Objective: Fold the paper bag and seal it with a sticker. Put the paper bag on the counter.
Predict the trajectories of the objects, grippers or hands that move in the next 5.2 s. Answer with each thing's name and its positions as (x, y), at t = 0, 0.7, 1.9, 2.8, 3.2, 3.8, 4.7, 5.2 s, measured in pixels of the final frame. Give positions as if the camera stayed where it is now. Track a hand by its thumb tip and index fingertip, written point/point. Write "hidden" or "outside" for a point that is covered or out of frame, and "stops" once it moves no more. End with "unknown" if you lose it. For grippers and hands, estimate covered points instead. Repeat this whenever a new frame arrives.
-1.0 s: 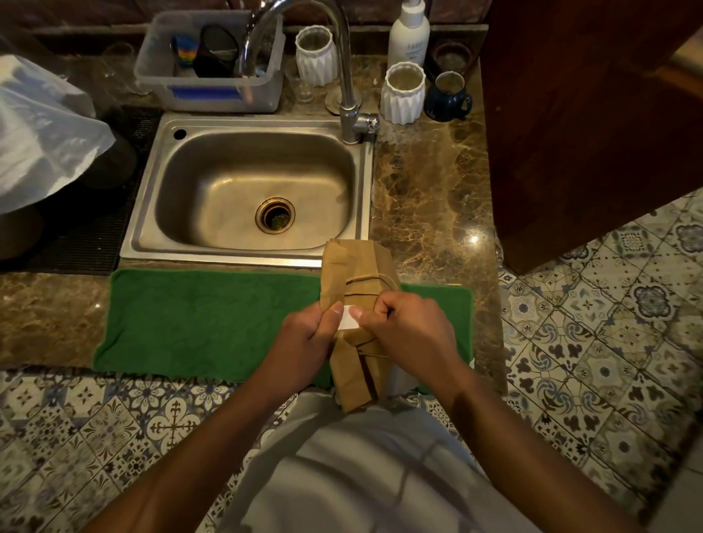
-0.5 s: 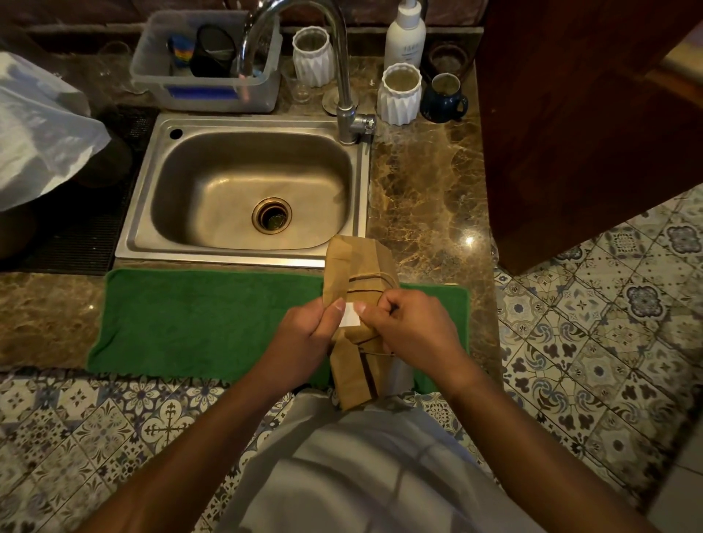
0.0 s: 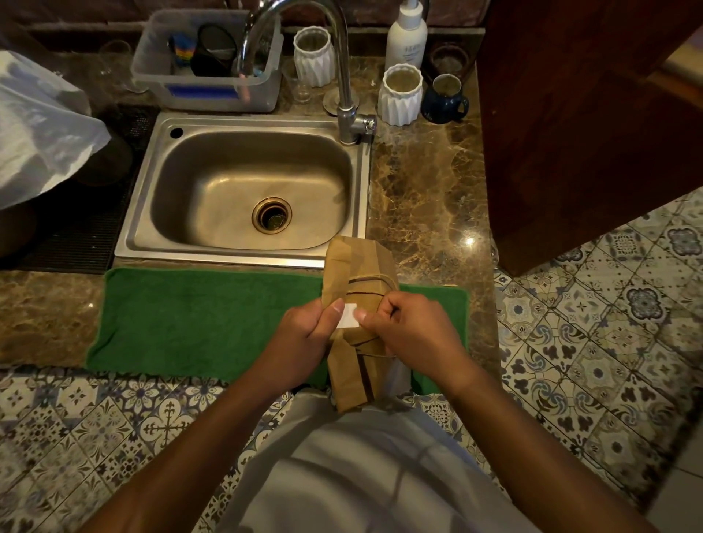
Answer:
brown paper bag: (361, 320) (354, 345) (379, 331) (385, 325) (384, 325) (384, 319) (389, 310) (395, 321)
left hand: (338, 302)/(337, 330) (362, 314)/(348, 327) (376, 295)/(363, 298) (384, 285)/(375, 282) (387, 290)/(375, 282) (356, 290)/(347, 280) (320, 278)/(337, 259) (325, 285)/(344, 266)
right hand: (357, 307)/(384, 328) (361, 277)/(352, 256) (369, 307)/(377, 302) (381, 292)/(396, 291) (380, 284)/(391, 283) (434, 283)/(440, 278) (458, 272)/(447, 255) (461, 283)/(457, 264)

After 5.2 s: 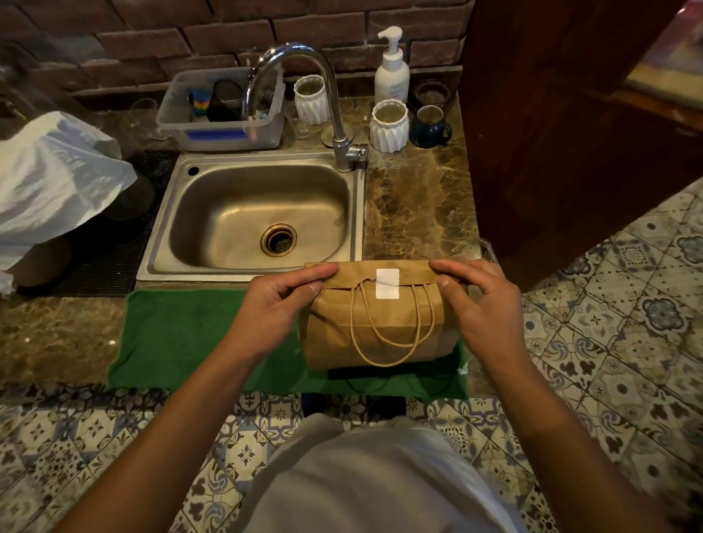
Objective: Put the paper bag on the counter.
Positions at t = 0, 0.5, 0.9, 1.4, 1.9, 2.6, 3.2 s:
brown paper bag: (381, 314) (394, 367) (378, 487) outside outside hidden hidden
left hand: (317, 285)/(332, 266) (349, 305)/(372, 296) (365, 382)/(391, 403) outside unknown
right hand: (440, 278)/(434, 260) (486, 363)/(484, 337) outside/(498, 520) outside unknown

